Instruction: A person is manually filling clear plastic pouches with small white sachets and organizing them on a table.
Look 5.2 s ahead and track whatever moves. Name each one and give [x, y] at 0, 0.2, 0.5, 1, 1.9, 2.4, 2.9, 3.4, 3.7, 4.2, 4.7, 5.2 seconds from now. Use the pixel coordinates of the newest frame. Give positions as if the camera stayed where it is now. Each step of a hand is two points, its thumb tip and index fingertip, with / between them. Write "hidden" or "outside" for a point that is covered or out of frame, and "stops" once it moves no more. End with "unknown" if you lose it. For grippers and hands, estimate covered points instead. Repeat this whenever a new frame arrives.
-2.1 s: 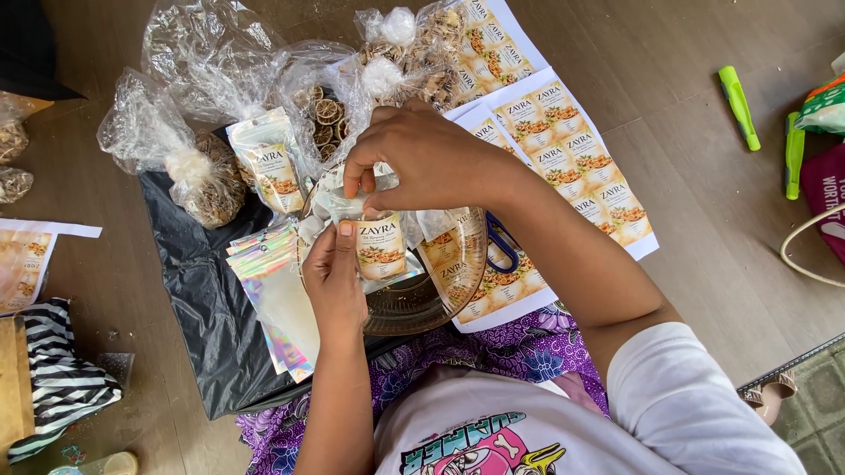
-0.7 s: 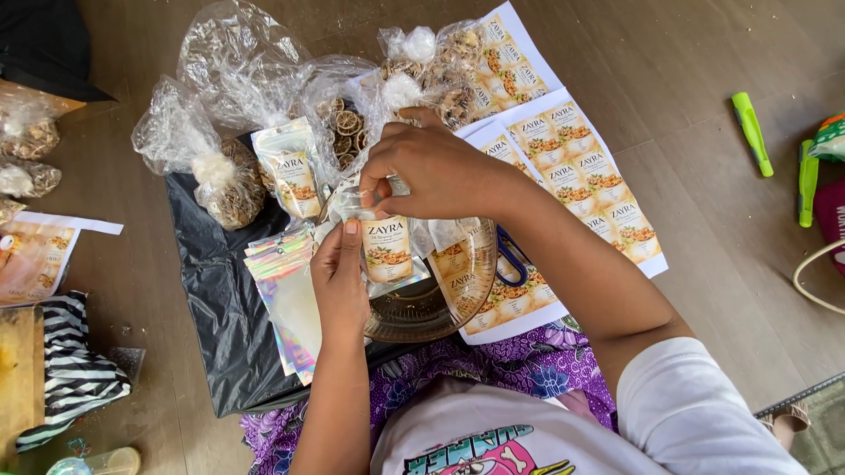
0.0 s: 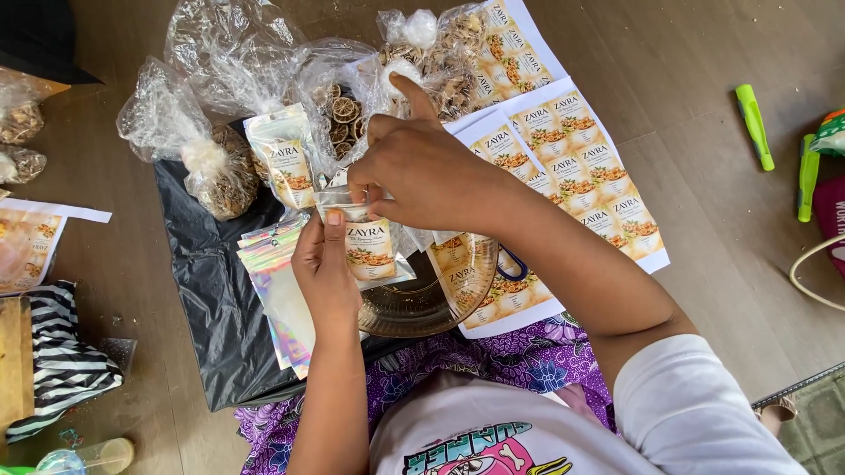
left hand: [335, 215]/[349, 217] [321, 220]/[332, 252] [325, 219]/[335, 251] [311, 217]/[333, 236] [315, 214]/[340, 220] [314, 215]/[331, 238] [298, 197]/[314, 192] [323, 198]/[329, 208] [335, 195]/[341, 214] [358, 189]/[363, 201] [358, 192]/[361, 200] [347, 189]/[356, 180]
right hand: [372, 212]/[364, 207] [373, 210]/[351, 210] [374, 209]/[358, 222] [356, 205]/[360, 201] [363, 209]/[344, 208] [364, 201]/[358, 202] [351, 190]/[357, 173] [361, 178]/[373, 190] [373, 180]/[380, 193] [386, 186]/[386, 192] stops

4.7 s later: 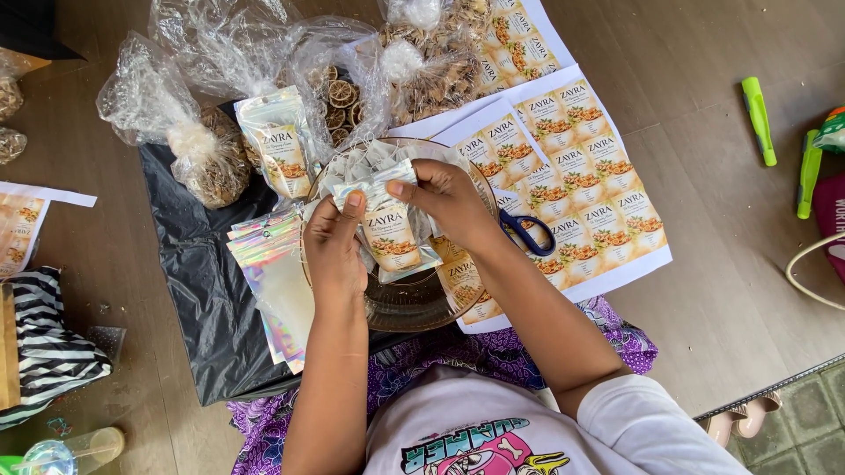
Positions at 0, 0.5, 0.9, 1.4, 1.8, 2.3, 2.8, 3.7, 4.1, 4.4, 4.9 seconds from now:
left hand: [356, 187]/[359, 195] [345, 184]/[353, 174] [390, 228]/[390, 197] [354, 221]/[369, 203] [415, 259]/[404, 225] [374, 225]/[351, 181] [360, 209]/[355, 199] [380, 228]/[347, 204] [376, 223]/[344, 202] [376, 223]/[345, 201] [359, 224]/[346, 194]
right hand: [386, 181]/[386, 191] [388, 178]/[392, 189] [421, 145]/[416, 122] [400, 164]/[401, 140] [390, 170]/[402, 153] [388, 143]/[395, 53] [401, 198]/[408, 189] [381, 156]/[391, 115] [388, 162]/[416, 161] [397, 182]/[402, 170] [394, 177]/[408, 159]

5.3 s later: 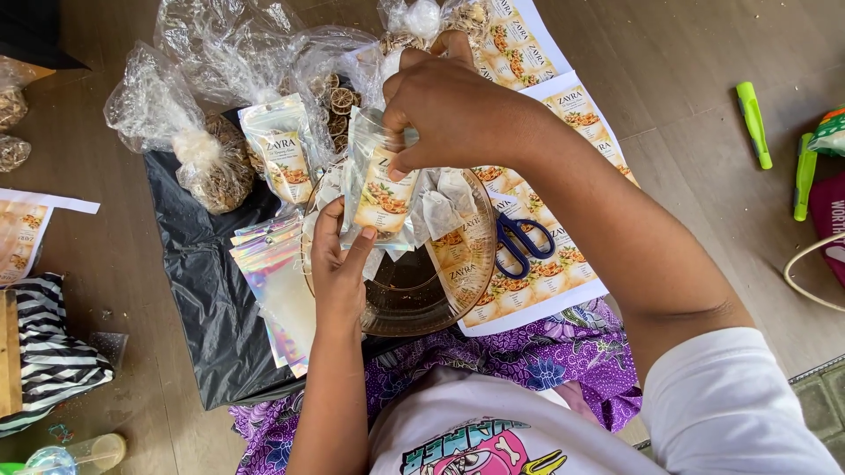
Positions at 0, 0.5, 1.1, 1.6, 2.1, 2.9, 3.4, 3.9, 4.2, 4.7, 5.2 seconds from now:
left hand: [368, 227]/[346, 199] [372, 225]/[354, 198] [359, 224]/[348, 194] [359, 227]/[350, 196] [370, 223]/[349, 199] [364, 211]/[341, 186] [368, 215]/[356, 215] [341, 199]/[329, 174] [357, 199]/[356, 183] [380, 213]/[375, 187] [384, 219]/[380, 191]
right hand: [393, 182]/[408, 161] [391, 172]/[397, 157] [384, 168]/[388, 152] [386, 169]/[384, 165] [381, 169]/[382, 164] [402, 191]/[388, 171] [414, 198]/[415, 188] [409, 213]/[405, 206] [402, 205]/[415, 136] [391, 205]/[384, 192] [396, 207]/[378, 198]

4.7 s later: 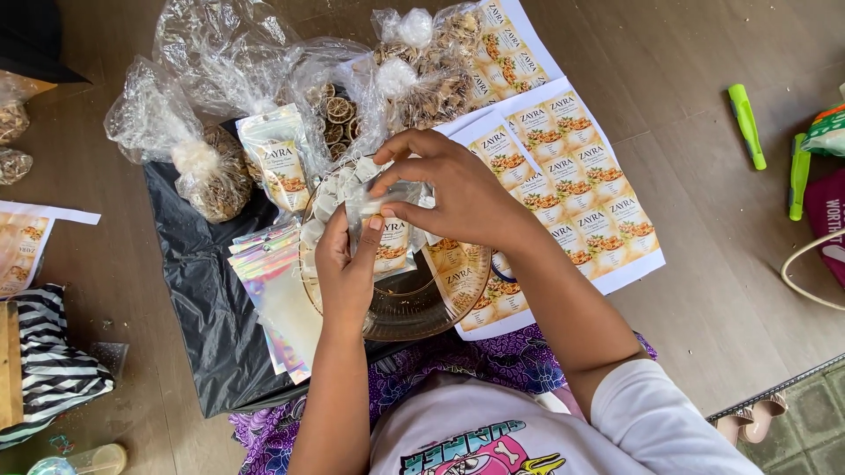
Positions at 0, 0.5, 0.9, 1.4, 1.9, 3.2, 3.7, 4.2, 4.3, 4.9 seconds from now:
left hand: [376, 218]/[371, 192] [380, 223]/[376, 196] [380, 228]/[381, 208] [356, 223]/[362, 203] [363, 225]/[360, 197] [349, 204]/[341, 196] [366, 200]/[363, 199] [350, 213]/[344, 194] [349, 214]/[347, 198] [362, 216]/[361, 202]
right hand: [386, 210]/[379, 197] [391, 211]/[373, 203] [393, 203]/[372, 199] [394, 197]/[372, 184] [390, 207]/[372, 196] [380, 196]/[385, 187] [388, 200]/[394, 199] [392, 196]/[398, 195] [392, 196]/[395, 161] [383, 215]/[377, 193]

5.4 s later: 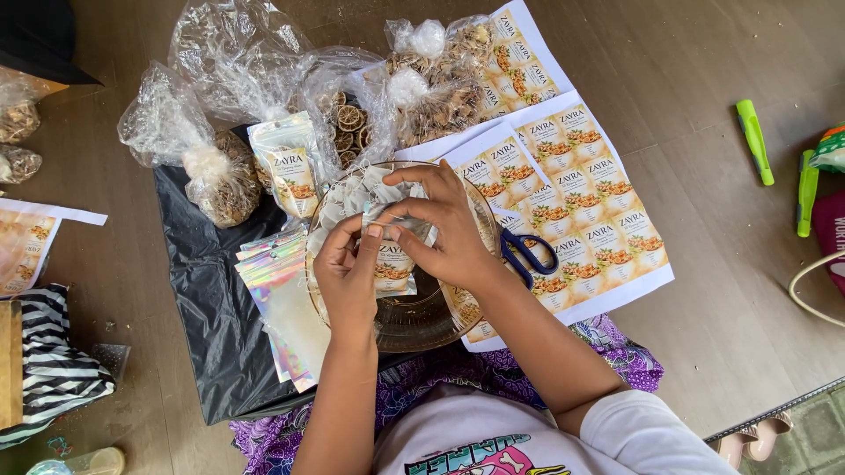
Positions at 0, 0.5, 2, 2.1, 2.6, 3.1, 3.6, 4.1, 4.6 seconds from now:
left hand: [374, 228]/[376, 218] [361, 222]/[365, 223] [362, 229]/[363, 217] [364, 229]/[366, 218] [367, 227]/[370, 220] [346, 220]/[353, 220] [363, 219]/[360, 217] [362, 219]/[360, 221] [369, 226]/[366, 216]
right hand: [392, 227]/[382, 225] [385, 227]/[397, 215] [394, 224]/[389, 215] [392, 231]/[384, 218] [395, 230]/[388, 216] [395, 223]/[395, 211] [395, 220]/[395, 210] [390, 222]/[391, 215] [381, 238]/[379, 221]

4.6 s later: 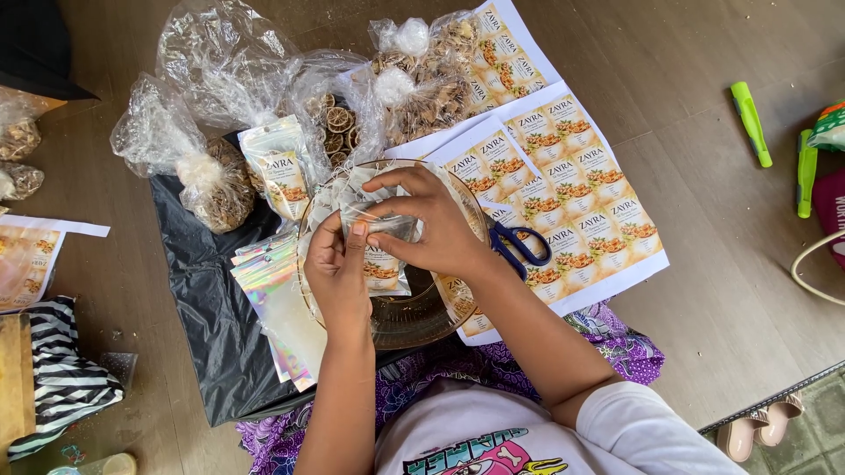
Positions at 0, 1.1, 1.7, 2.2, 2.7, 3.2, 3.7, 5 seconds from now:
left hand: [357, 225]/[355, 216] [356, 218]/[342, 205] [360, 219]/[355, 219] [367, 225]/[352, 209] [362, 221]/[357, 214] [364, 219]/[360, 223] [345, 222]/[351, 230] [305, 224]/[341, 205]
right hand: [369, 237]/[366, 220] [379, 208]/[375, 200] [386, 211]/[399, 223] [381, 208]/[394, 219] [387, 210]/[388, 211] [379, 215]/[385, 215] [381, 216]/[388, 211] [402, 187]/[399, 214]

